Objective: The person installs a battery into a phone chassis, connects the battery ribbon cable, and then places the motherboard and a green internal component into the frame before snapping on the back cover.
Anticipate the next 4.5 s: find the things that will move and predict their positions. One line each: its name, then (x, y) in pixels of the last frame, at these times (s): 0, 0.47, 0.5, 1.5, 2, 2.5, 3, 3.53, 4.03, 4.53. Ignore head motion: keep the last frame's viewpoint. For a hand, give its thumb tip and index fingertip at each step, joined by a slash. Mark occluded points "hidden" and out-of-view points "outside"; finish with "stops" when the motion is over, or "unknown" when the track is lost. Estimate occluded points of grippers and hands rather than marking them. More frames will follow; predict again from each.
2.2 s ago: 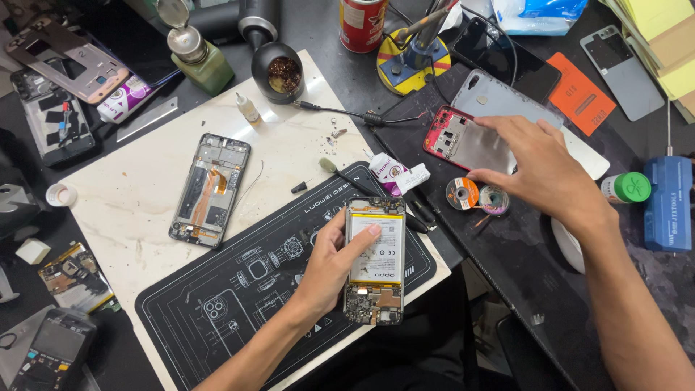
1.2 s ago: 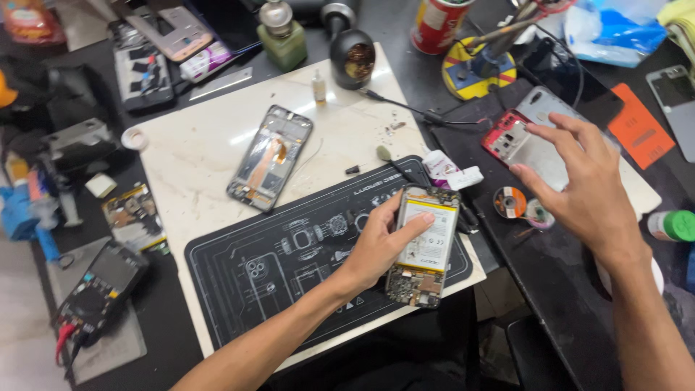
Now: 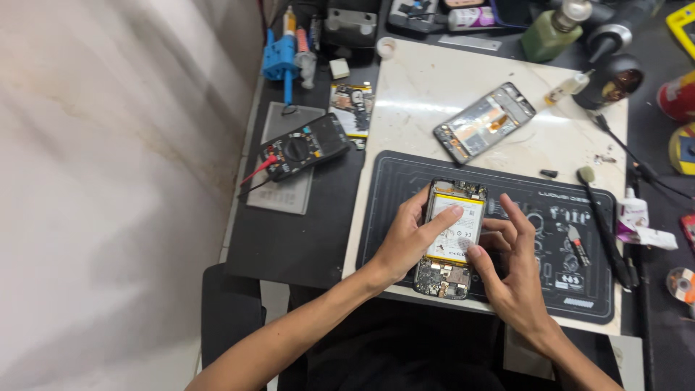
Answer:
open phone chassis with battery: (450, 239) (371, 194) (365, 190) (341, 163) (344, 178) (344, 178) (339, 170) (307, 144) (250, 110) (275, 94)
left hand: (458, 210)/(464, 202) (374, 164)/(383, 157) (368, 161)/(377, 155) (343, 143)/(350, 139) (349, 159)/(359, 154) (351, 159)/(359, 156) (341, 152)/(353, 147) (294, 113)/(305, 110) (230, 88)/(246, 90) (203, 81)/(218, 100)
right hand: (472, 251)/(505, 198) (404, 193)/(420, 140) (401, 187)/(416, 134) (385, 121)/(378, 115) (392, 122)/(378, 122) (392, 119)/(378, 125) (392, 121)/(383, 124) (324, 147)/(327, 133) (266, 114)/(266, 108) (282, 86)/(281, 80)

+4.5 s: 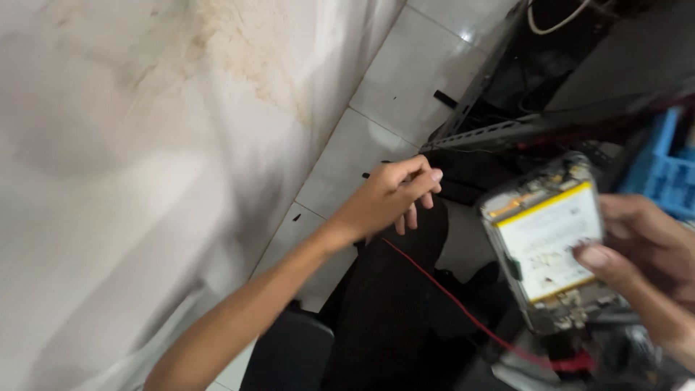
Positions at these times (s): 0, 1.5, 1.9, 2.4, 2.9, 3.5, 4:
open phone chassis with battery: (552, 243) hidden (566, 262) (567, 254) outside outside outside
small black plastic phone part: hidden (368, 165) (373, 162) (397, 160) (455, 284) outside outside
left hand: (428, 171)/(429, 194) (371, 169)/(373, 169) (370, 171)/(373, 165) (395, 174)/(399, 168) (405, 360)/(443, 319) outside outside
right hand: (588, 254)/(572, 218) (604, 259)/(599, 232) (601, 257)/(595, 226) (597, 253)/(566, 216) outside outside outside

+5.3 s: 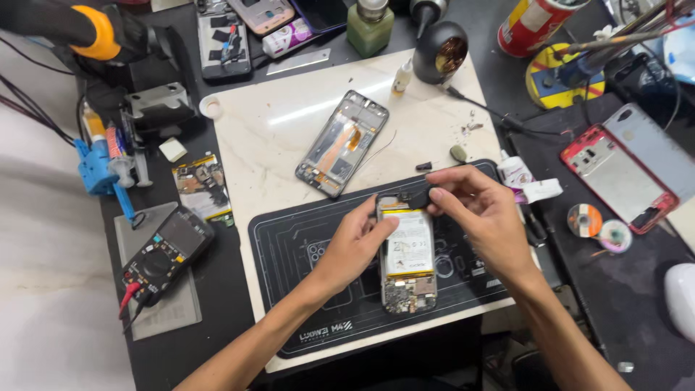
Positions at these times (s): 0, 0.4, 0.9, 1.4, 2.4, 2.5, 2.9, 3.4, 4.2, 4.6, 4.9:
open phone chassis with battery: (407, 250) (398, 252) (403, 262) (398, 265) (392, 267) (387, 264) (387, 259) (434, 229) (423, 221) (418, 231) (418, 231)
small black plastic phone part: (418, 195) (414, 206) (405, 213) (409, 216) (408, 219) (408, 215) (426, 221) (463, 210) (464, 232) stops
black-handled cleaning brush: (478, 168) (478, 168) (478, 168) (478, 168) (478, 168) (478, 168) (478, 168) (478, 168) (478, 168) (513, 181) (601, 179)
left hand: (397, 221)/(408, 204) (391, 220)/(400, 208) (400, 230)/(408, 222) (393, 217)/(403, 230) (401, 217)/(400, 237) (403, 211)/(403, 231) (422, 212)/(414, 228) (450, 268)/(482, 210) (449, 256)/(474, 210) (462, 251)/(481, 210) (487, 253)/(498, 212)
right hand: (436, 197)/(431, 182) (426, 220)/(428, 197) (414, 228)/(414, 203) (410, 233)/(411, 207) (419, 225)/(416, 222) (419, 220)/(415, 221) (443, 230)/(431, 227) (477, 232)/(467, 228) (510, 245)/(506, 216) (538, 221)/(550, 205) (609, 219)/(626, 204)

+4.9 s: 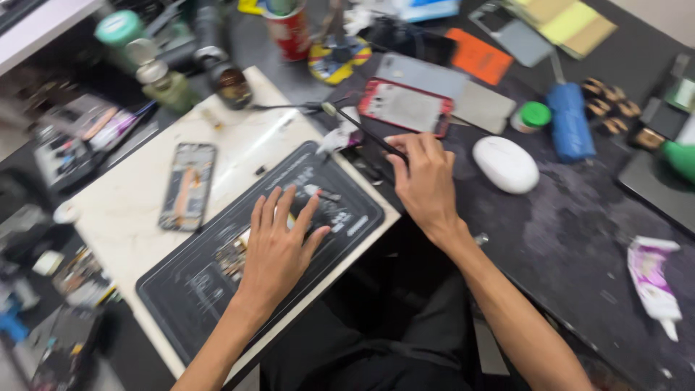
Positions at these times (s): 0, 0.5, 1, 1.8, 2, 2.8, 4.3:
black-handled cleaning brush: (371, 136) (405, 178) stops
green and white screw holder strip: hidden outside outside outside outside outside (352, 226)
left hand: (325, 231)/(313, 197) (474, 232)/(484, 206) (587, 320)/(614, 300) (623, 324)/(653, 310) (649, 306)/(684, 294) outside (301, 284)/(272, 231)
right hand: (390, 160)/(392, 144) (571, 235)/(563, 225) outside outside outside outside (383, 254)/(386, 220)

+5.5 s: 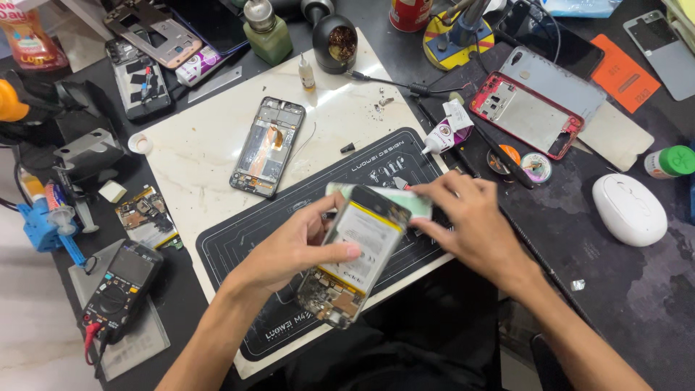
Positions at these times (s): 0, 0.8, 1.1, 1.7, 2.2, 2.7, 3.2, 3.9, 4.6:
open phone chassis with battery: (355, 255) (501, 269) (551, 271) (556, 244) (558, 256) (551, 251) (523, 244) outside outside
small black plastic phone part: (375, 201) (522, 214) (575, 223) (581, 210) (586, 230) (577, 221) (535, 209) outside outside
left hand: (355, 250)/(354, 216) (523, 222)/(524, 239) (567, 218)/(570, 236) (574, 200)/(574, 216) (579, 216)/(576, 228) (565, 210)/(568, 222) (528, 201)/(533, 216) outside outside
right hand: (413, 225)/(416, 191) (544, 226)/(532, 239) (590, 223)/(581, 240) (666, 209)/(649, 231) (612, 231)/(618, 217) (611, 223)/(620, 215) (604, 207)/(613, 207) outside outside

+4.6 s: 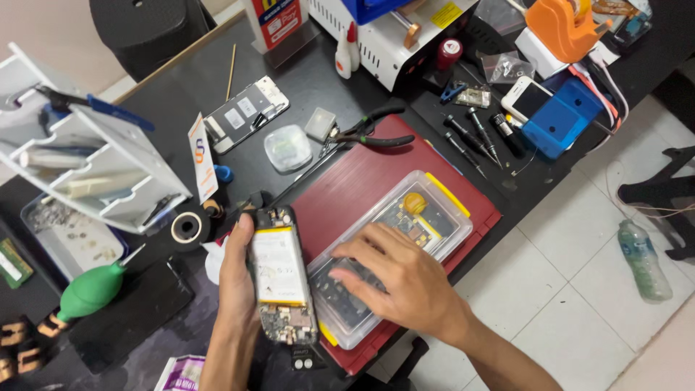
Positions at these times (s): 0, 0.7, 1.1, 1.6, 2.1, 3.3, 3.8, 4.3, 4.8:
open phone chassis with battery: (280, 274) (276, 262) (291, 247) (309, 242) (319, 233) (137, 299) (125, 290) (124, 285) (129, 284)
small black plastic phone part: (266, 218) (265, 202) (285, 188) (302, 183) (313, 175) (113, 246) (100, 239) (99, 236) (106, 236)
bunch of precision screwdrivers: (472, 139) (460, 115) (466, 106) (506, 224) (451, 281) (154, 203) (159, 187) (148, 196) (140, 201)
left hand: (248, 220)/(271, 222) (243, 203)/(268, 207) (263, 188)/(284, 196) (283, 183)/(305, 193) (292, 177)/(317, 184) (86, 252)/(120, 249) (76, 245)/(105, 246) (79, 243)/(106, 246) (85, 242)/(112, 244)
right hand: (333, 278)/(340, 253) (459, 136)/(478, 94) (461, 124)/(479, 106) (456, 182)/(486, 180) (412, 222)/(431, 235) (164, 212)/(171, 205) (169, 198)/(173, 162) (167, 181)/(173, 176) (165, 207)/(160, 188)

